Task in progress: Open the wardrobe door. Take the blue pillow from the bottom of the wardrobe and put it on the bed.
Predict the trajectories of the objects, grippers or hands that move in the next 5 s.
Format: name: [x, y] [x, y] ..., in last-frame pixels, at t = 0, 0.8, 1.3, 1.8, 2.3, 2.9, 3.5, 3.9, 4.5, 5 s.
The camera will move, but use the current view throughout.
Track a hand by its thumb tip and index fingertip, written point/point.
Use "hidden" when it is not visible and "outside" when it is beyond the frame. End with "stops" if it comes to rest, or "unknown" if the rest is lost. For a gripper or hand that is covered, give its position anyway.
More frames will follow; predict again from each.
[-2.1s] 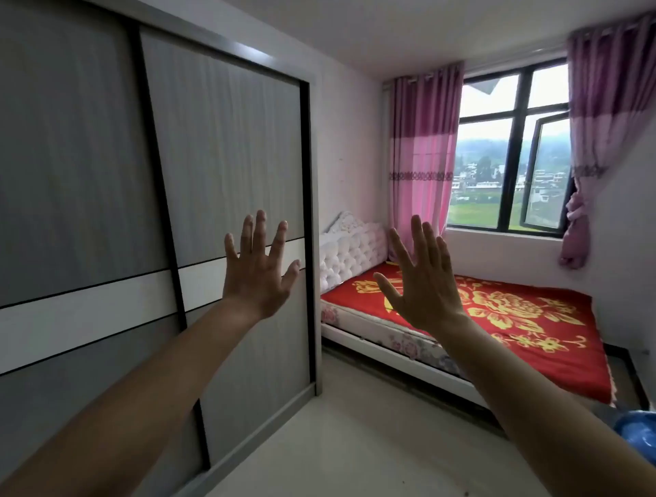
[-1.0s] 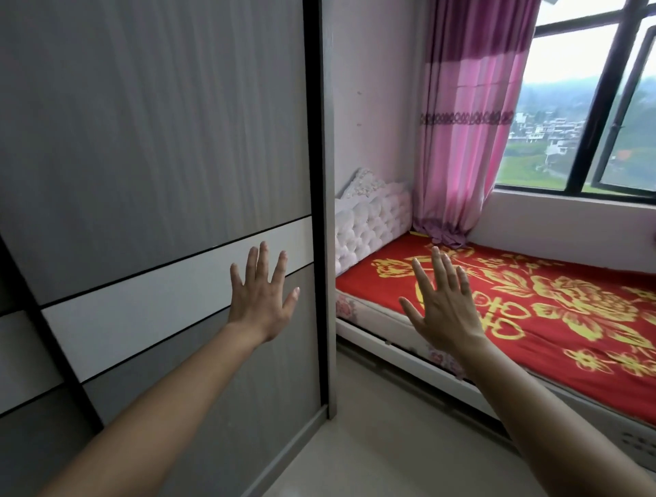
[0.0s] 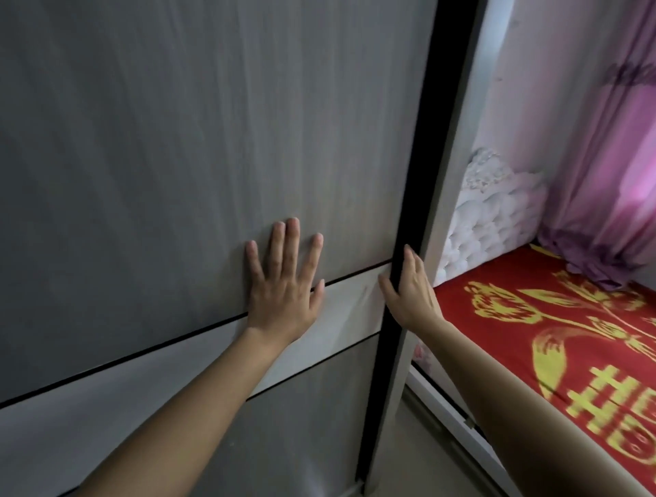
gray sliding wardrobe door: [226, 272] [160, 315] [49, 366] outside outside outside outside stops
left hand: [320, 279]/[314, 233] [307, 282]/[285, 243] [218, 315]/[169, 277] [94, 438]/[6, 396] outside outside [185, 372]/[158, 338] [233, 349]/[221, 323] [246, 421]/[237, 401] outside/[252, 464]
right hand: [382, 272]/[407, 244] [379, 273]/[388, 247] [313, 309]/[322, 264] [211, 352]/[215, 299] [61, 424]/[65, 359] outside [255, 354]/[251, 329] [286, 338]/[289, 316] [282, 406]/[283, 387] [287, 480]/[286, 448]

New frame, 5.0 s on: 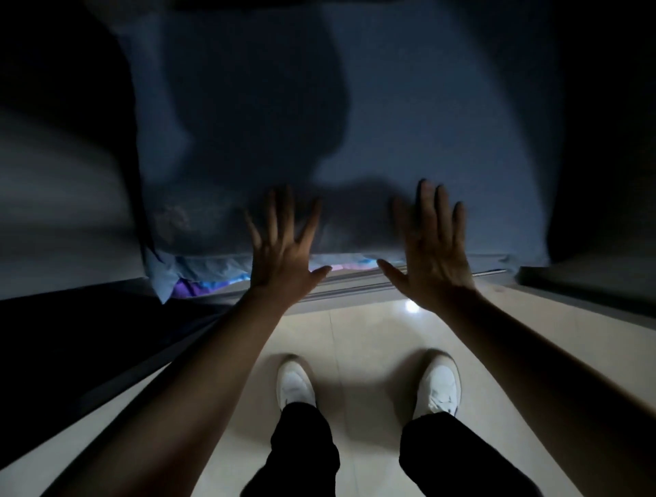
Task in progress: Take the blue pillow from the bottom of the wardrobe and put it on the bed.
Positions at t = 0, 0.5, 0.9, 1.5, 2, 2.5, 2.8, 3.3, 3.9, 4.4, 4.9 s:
plain blue pillow: [343, 138] [343, 136] [364, 148] [452, 297] [477, 412] outside outside hidden hidden hidden hidden
left hand: [329, 269]/[315, 202] [301, 219]/[312, 194] [224, 149]/[253, 92] unknown
right hand: [384, 258]/[400, 200] [408, 230]/[394, 185] [481, 144]/[455, 48] unknown

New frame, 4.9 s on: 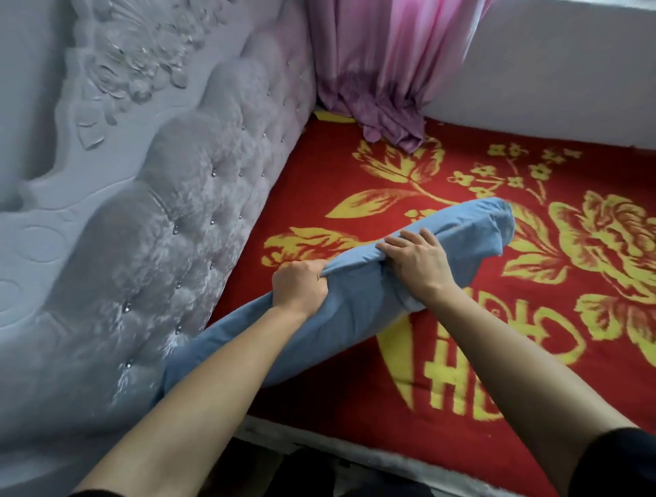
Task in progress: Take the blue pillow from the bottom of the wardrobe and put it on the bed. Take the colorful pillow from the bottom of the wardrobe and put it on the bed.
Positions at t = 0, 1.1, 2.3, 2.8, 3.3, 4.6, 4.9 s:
plain blue pillow: [343, 297] [354, 269] [312, 261] [308, 241] [306, 250] stops
left hand: [317, 277]/[326, 271] [351, 227]/[347, 225] [269, 261]/[262, 258] [256, 214]/[257, 221] [271, 282]/[257, 268] [357, 245]/[316, 177] outside
right hand: [394, 256]/[384, 249] [391, 263]/[393, 262] [337, 263]/[362, 276] [347, 237]/[368, 246] [307, 286]/[329, 272] [467, 247]/[520, 178] [549, 432]/[644, 340]

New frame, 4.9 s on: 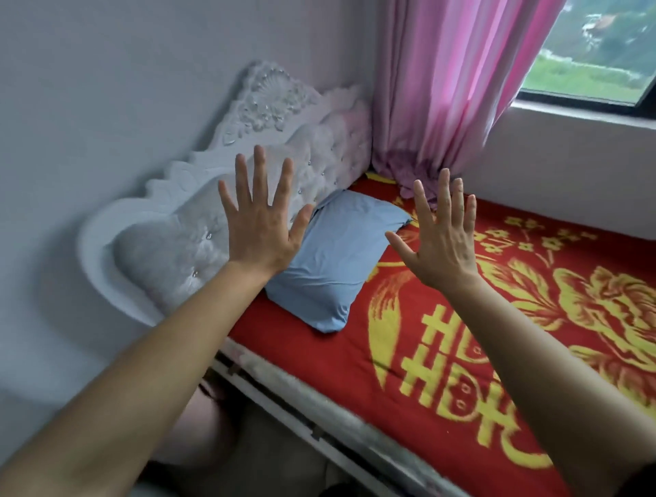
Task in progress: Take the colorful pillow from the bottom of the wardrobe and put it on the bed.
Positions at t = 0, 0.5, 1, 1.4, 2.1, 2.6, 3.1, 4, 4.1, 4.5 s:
left hand: [306, 206]/[285, 162] [144, 470]/[60, 405] unknown
right hand: [390, 233]/[422, 183] [305, 370]/[320, 279] outside unknown

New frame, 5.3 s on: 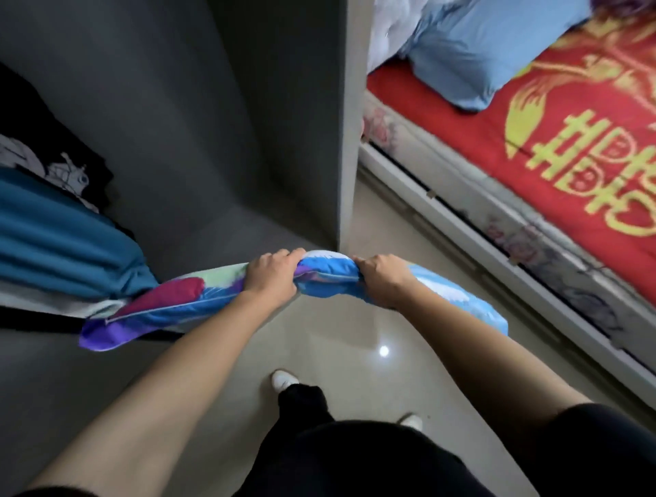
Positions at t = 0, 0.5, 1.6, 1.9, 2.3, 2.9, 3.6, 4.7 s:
colorful patterned pillow: [318, 279] [501, 206] [560, 10] outside outside [475, 43] [475, 53] [489, 34]
left hand: [291, 277]/[300, 256] [534, 207]/[547, 180] outside outside outside outside outside [476, 13]/[470, 6]
right hand: [357, 285]/[354, 263] [620, 221]/[622, 175] outside outside outside [492, 16]/[505, 17] [517, 15]/[539, 23] [509, 24]/[529, 25]

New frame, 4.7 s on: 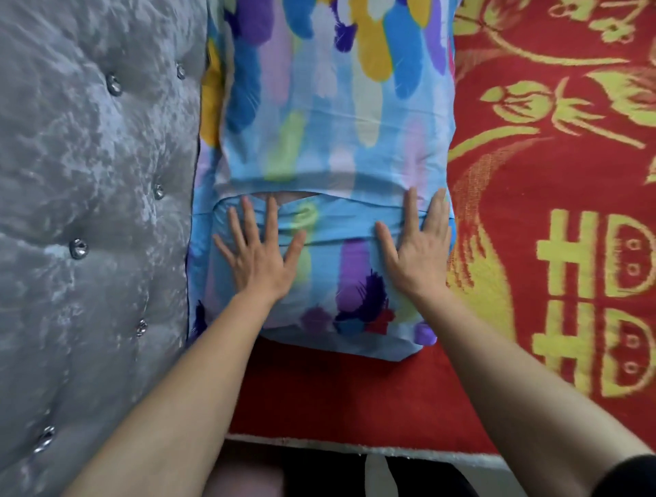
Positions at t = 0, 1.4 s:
colorful patterned pillow: [323, 159] [330, 180]
left hand: [300, 235]/[271, 204] [296, 259]/[238, 260]
right hand: [381, 224]/[413, 191] [376, 289]/[417, 243]

